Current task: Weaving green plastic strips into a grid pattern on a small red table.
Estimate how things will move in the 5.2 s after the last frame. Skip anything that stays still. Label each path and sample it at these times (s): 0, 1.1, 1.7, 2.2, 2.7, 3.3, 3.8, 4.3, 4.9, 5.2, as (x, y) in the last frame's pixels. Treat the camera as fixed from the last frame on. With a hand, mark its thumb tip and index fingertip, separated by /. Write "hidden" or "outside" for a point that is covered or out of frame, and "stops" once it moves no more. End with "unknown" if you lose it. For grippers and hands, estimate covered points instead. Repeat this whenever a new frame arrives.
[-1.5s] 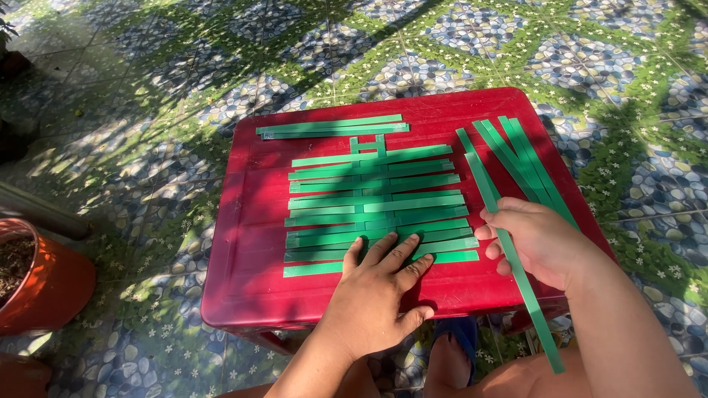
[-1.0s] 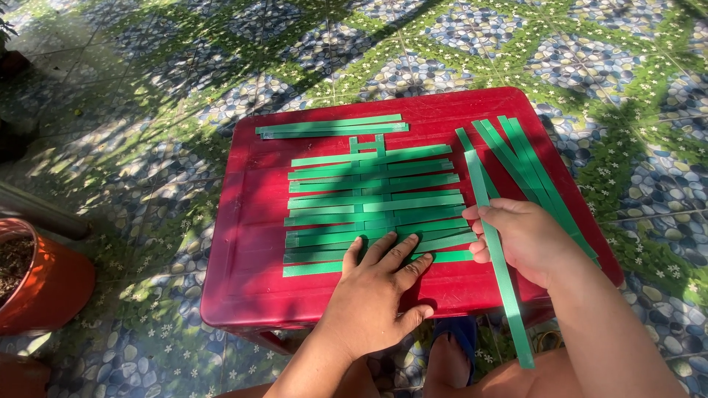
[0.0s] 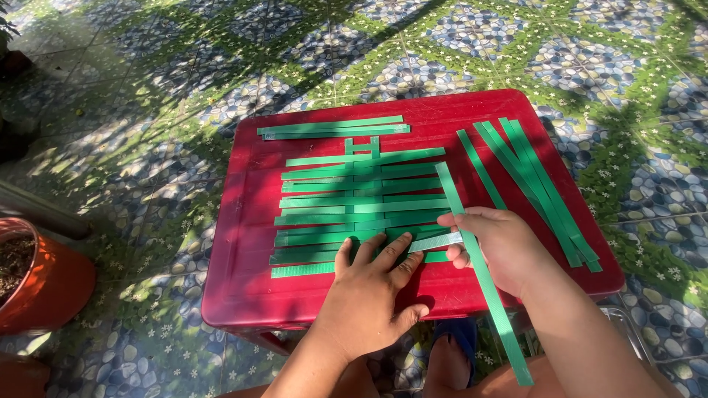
green plastic strip: (479, 262) (459, 267) (480, 265) (437, 252) (433, 262) (429, 265) (429, 266) (430, 267) (448, 262) (460, 257)
woven grid of green strips: (364, 211) (344, 211) stops
left hand: (429, 310)/(420, 253) (385, 277)/(402, 265) (397, 283)/(404, 268) (396, 286)/(402, 279) (395, 288)/(400, 270) (392, 278)/(394, 246) (393, 280)/(386, 244) stops
right hand: (456, 215)/(442, 219) (434, 228)/(422, 232) (469, 204)/(460, 200) (448, 216)/(463, 203) (444, 224)/(463, 199) (437, 229)/(446, 211) (444, 242)/(443, 216) (430, 250)/(439, 221) (439, 241)/(441, 214) (447, 242)/(441, 217)

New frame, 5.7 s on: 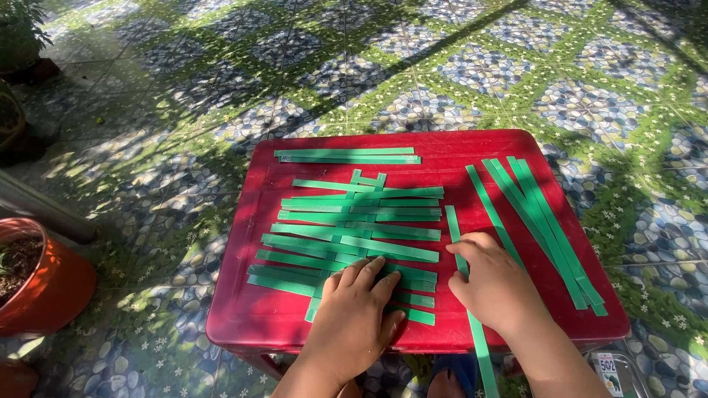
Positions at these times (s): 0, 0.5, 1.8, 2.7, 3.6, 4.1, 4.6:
green plastic strip: (469, 293) (469, 293) (468, 293) (500, 273) stops
left hand: (403, 311)/(397, 274) (402, 310)/(396, 274) (370, 285)/(363, 250) (369, 291)/(364, 263) (374, 293)/(360, 256) stops
right hand: (455, 274)/(450, 250) (455, 274)/(450, 249) (456, 263)/(462, 252) (440, 284)/(434, 292) (439, 286)/(442, 301) stops

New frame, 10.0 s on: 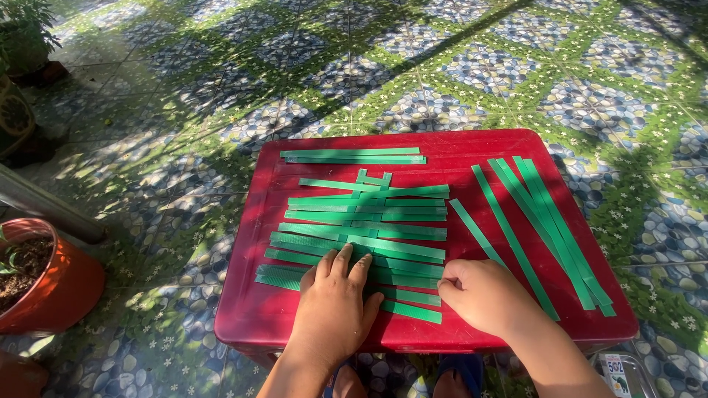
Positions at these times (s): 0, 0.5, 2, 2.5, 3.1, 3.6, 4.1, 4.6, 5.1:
woven grid of green strips: (360, 240) (360, 240) (360, 240) (360, 240) (360, 240) (360, 240) (371, 240) (376, 241) (385, 241)
left hand: (381, 294)/(366, 255) (381, 293)/(366, 256) (381, 293)/(366, 256) (380, 293)/(365, 255) (380, 294)/(365, 254) (337, 302)/(339, 260) (377, 302)/(369, 272) (384, 308)/(360, 224) (381, 304)/(381, 211)
right hand: (444, 286)/(447, 299) (443, 287)/(448, 301) (444, 288)/(447, 300) (443, 287)/(446, 300) (445, 286)/(448, 300) (443, 276)/(444, 281) (436, 283)/(436, 270) (423, 296)/(427, 279) (444, 300)/(436, 284)

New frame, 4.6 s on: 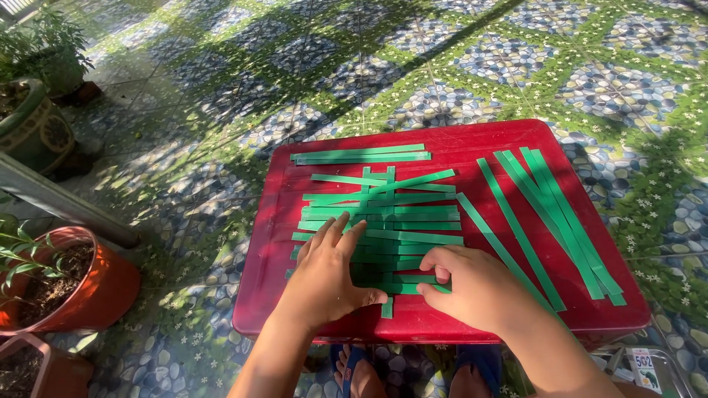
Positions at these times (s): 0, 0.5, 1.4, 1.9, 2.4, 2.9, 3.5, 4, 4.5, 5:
woven grid of green strips: (376, 238) (384, 237) (388, 224) (391, 223) (392, 224) (388, 227) (378, 228) stops
green plastic strip: hidden hidden hidden hidden hidden hidden (401, 241) (406, 243) (566, 183) (512, 211)
left hand: (385, 301)/(361, 222) (382, 297)/(382, 209) (382, 272)/(384, 193) (387, 270)/(394, 179) (387, 269)/(392, 177) (384, 260)/(382, 199) (388, 255)/(381, 223) (387, 254)/(381, 226) (384, 254)/(377, 220) (384, 251)/(382, 225)
right hand: (422, 289)/(427, 273) (440, 291)/(435, 277) (419, 313)/(405, 289) (418, 311)/(408, 288) (421, 310)/(413, 281) (420, 304)/(414, 284) (445, 263)/(441, 244) (447, 270)/(440, 258) (644, 217)/(647, 202) (558, 225)/(573, 227)

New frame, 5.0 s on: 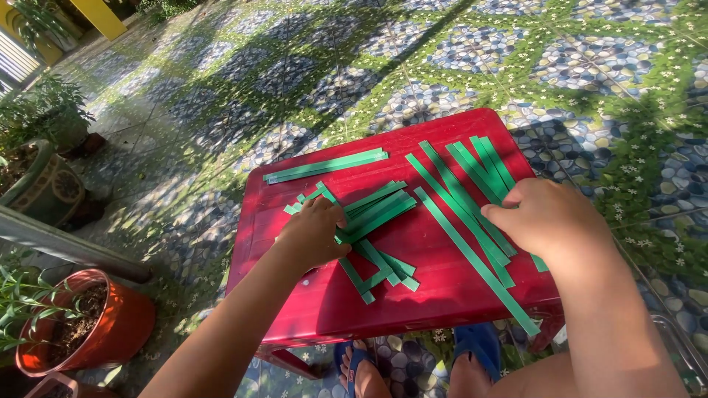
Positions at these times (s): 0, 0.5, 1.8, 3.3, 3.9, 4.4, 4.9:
woven grid of green strips: (343, 230) (342, 232) (328, 227) (333, 224) (343, 234) (344, 234) (347, 224)
small bunch of green strips: hidden hidden (347, 247) (451, 202) (430, 206) stops
left hand: (347, 251)/(344, 228) (359, 291)/(358, 284) (350, 290)/(359, 274) (328, 275)/(320, 244) (329, 269)/(304, 228) (320, 260)/(312, 253) (321, 270)/(315, 264)
right hand: (485, 204)/(509, 203) (400, 274)/(405, 246) (391, 274)/(392, 257) (476, 226)/(494, 215) (398, 237)/(410, 233) (356, 309)/(390, 266) (360, 294)/(390, 260)

